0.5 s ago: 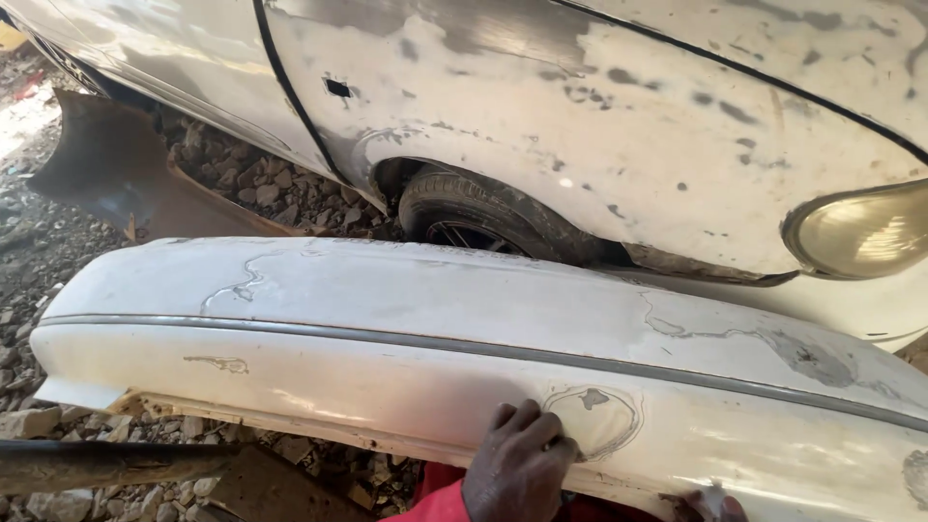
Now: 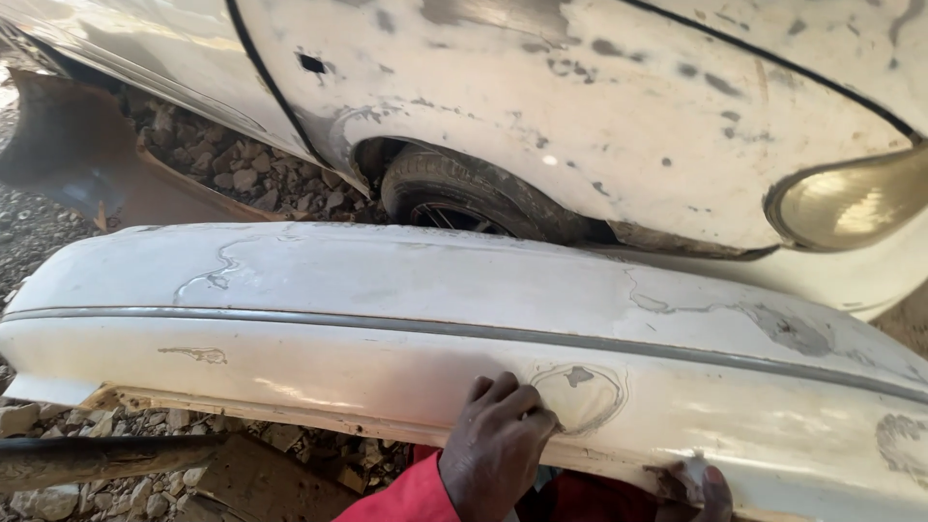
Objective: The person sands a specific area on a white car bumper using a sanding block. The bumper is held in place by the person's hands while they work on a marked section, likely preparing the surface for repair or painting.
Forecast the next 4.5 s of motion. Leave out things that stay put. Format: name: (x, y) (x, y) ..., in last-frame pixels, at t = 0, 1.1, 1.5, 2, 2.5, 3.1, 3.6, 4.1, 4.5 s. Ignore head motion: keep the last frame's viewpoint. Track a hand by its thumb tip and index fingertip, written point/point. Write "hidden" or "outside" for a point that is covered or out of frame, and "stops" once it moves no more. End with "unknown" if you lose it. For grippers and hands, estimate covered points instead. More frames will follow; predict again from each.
small folded sandpaper piece: (532, 415) (544, 423) (553, 414) (547, 422) (538, 415) (547, 422) (555, 421) (572, 423) (573, 423)
left hand: (536, 427)/(542, 430) (573, 428)/(565, 433) (577, 421)/(577, 427) (559, 427)/(564, 433) (542, 421)/(555, 426) (564, 425)/(570, 430) (569, 425)/(564, 427) (576, 424)/(575, 428) (576, 426)/(578, 428)
right hand: (713, 480)/(708, 466) (709, 474)/(724, 478) (689, 484)/(725, 465) (720, 472)/(716, 475) (680, 478)/(706, 464) (716, 472)/(712, 476) stops

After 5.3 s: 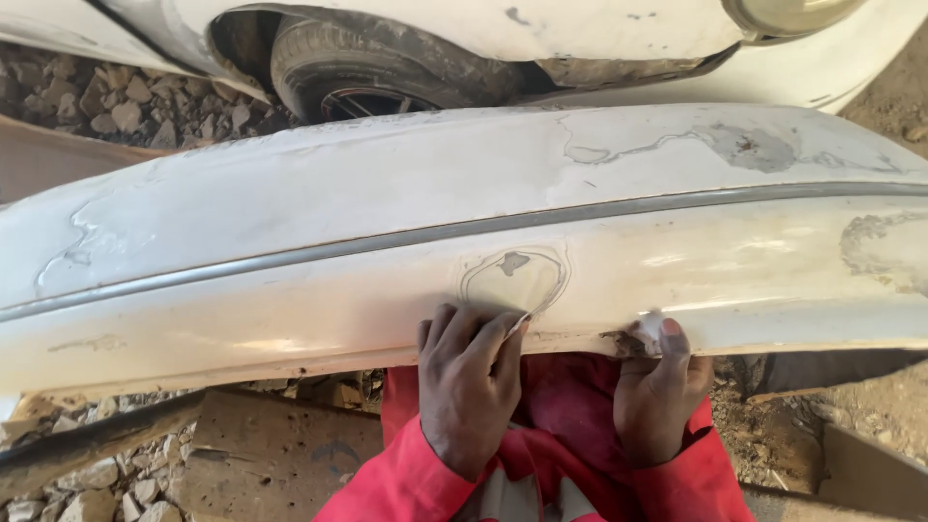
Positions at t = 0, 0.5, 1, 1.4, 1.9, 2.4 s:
small folded sandpaper piece: (513, 322) (521, 312) (544, 295) (547, 295) (562, 280) (549, 294)
left hand: (522, 319)/(520, 324) (528, 309)/(527, 307) (553, 291)/(550, 291) (552, 293)/(551, 291) (565, 277)/(564, 282) (549, 291)/(550, 293)
right hand: (670, 326)/(668, 325) (671, 322)/(669, 322) (668, 325)/(659, 347) (669, 330)/(656, 331) (674, 323)/(656, 329) (672, 324)/(669, 331)

